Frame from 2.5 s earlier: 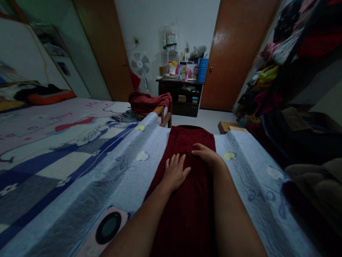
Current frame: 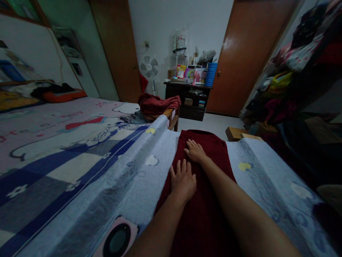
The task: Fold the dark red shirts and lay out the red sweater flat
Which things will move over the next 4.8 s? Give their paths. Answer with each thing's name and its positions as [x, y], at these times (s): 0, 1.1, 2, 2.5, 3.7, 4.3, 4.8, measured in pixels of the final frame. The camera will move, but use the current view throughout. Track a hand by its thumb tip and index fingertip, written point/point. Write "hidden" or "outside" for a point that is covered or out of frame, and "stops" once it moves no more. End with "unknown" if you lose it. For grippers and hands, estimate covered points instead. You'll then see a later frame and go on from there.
left hand: [194, 174]/[189, 162] [194, 175]/[184, 162] [195, 174]/[190, 160] [201, 177]/[202, 167] unknown
right hand: [184, 149]/[187, 142] [179, 150]/[179, 142] [188, 152]/[187, 145] [202, 147]/[198, 143] [211, 149]/[217, 146] [220, 145]/[217, 143] [225, 144]/[222, 142]

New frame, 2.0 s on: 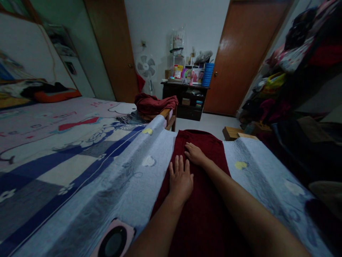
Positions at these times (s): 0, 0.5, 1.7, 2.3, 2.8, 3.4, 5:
left hand: [192, 174]/[188, 160] [198, 176]/[199, 166] unknown
right hand: [185, 152]/[184, 145] [200, 147]/[195, 143] [208, 149]/[214, 145] [217, 145]/[214, 143] [221, 143]/[219, 141] unknown

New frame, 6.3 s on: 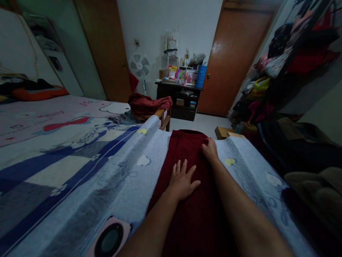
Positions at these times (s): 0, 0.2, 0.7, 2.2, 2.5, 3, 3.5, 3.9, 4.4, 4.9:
left hand: [199, 182]/[195, 165] [190, 172]/[189, 161] [183, 171]/[181, 161] [181, 146]/[178, 141] [185, 139]/[181, 138] [180, 139]/[180, 137] [181, 139]/[184, 135] [190, 145]/[190, 141] [203, 145]/[205, 142] [204, 144]/[210, 140]
right hand: [205, 145]/[204, 139] [201, 154]/[198, 147] [190, 163]/[193, 156] [186, 166]/[184, 158] [186, 166]/[183, 159] [186, 166]/[183, 158] [186, 166]/[184, 158] [191, 163]/[187, 156] [211, 163]/[212, 155] [210, 163]/[209, 156]

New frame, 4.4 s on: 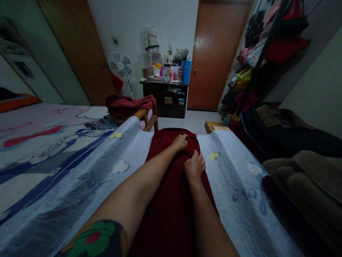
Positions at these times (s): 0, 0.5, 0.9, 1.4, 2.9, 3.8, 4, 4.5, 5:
left hand: [186, 142]/[189, 138] [187, 141]/[194, 136] [188, 140]/[192, 141] [189, 137]/[190, 136] [189, 147]/[191, 140] [179, 176]/[173, 161] [178, 213]/[171, 186] [178, 231]/[170, 198] [178, 233]/[170, 199]
right hand: [193, 160]/[195, 151] [192, 161]/[191, 153] [194, 159]/[192, 153] [191, 161]/[194, 153] [190, 161]/[192, 151] [185, 156]/[187, 150] [182, 159]/[184, 153] [188, 159]/[183, 154] [182, 183]/[183, 168]

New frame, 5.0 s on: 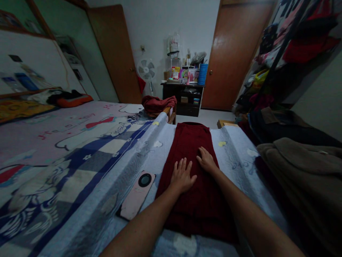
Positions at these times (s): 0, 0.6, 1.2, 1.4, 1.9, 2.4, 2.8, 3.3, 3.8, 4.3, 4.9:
left hand: [196, 177]/[191, 162] [195, 176]/[191, 162] [192, 205]/[195, 191] [193, 210]/[195, 191] [194, 211]/[195, 191] [194, 211]/[195, 191] [194, 210]/[194, 191] [193, 210]/[194, 191] [184, 199]/[187, 190] [191, 238]/[191, 209] [182, 230]/[195, 212]
right hand: [198, 156]/[199, 148] [205, 202]/[201, 186] [205, 209]/[197, 194] [205, 215]/[197, 205] [204, 194]/[200, 191] [204, 189]/[202, 191] [227, 193]/[225, 196] [238, 210]/[232, 205] [202, 219]/[197, 202] [205, 226]/[199, 207] [211, 239]/[199, 211]

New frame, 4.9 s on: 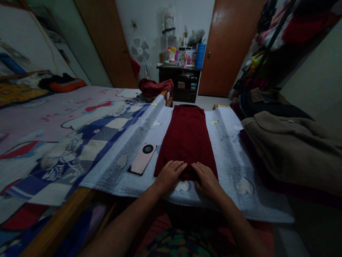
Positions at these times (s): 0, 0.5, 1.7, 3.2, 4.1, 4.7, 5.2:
dark red shirt: [187, 132] [187, 132] [187, 131] [189, 135] [189, 138] stops
left hand: [178, 177]/[188, 165] [182, 173]/[187, 168] [176, 168]/[182, 158] [183, 174]/[187, 169] [181, 175]/[192, 171] [180, 179]/[192, 176] [179, 183]/[191, 180]
right hand: [199, 181]/[191, 165] [190, 177]/[188, 161] [190, 163]/[186, 161] [194, 172]/[190, 164] [219, 194]/[210, 168] [213, 185]/[206, 171] [212, 189]/[204, 179]

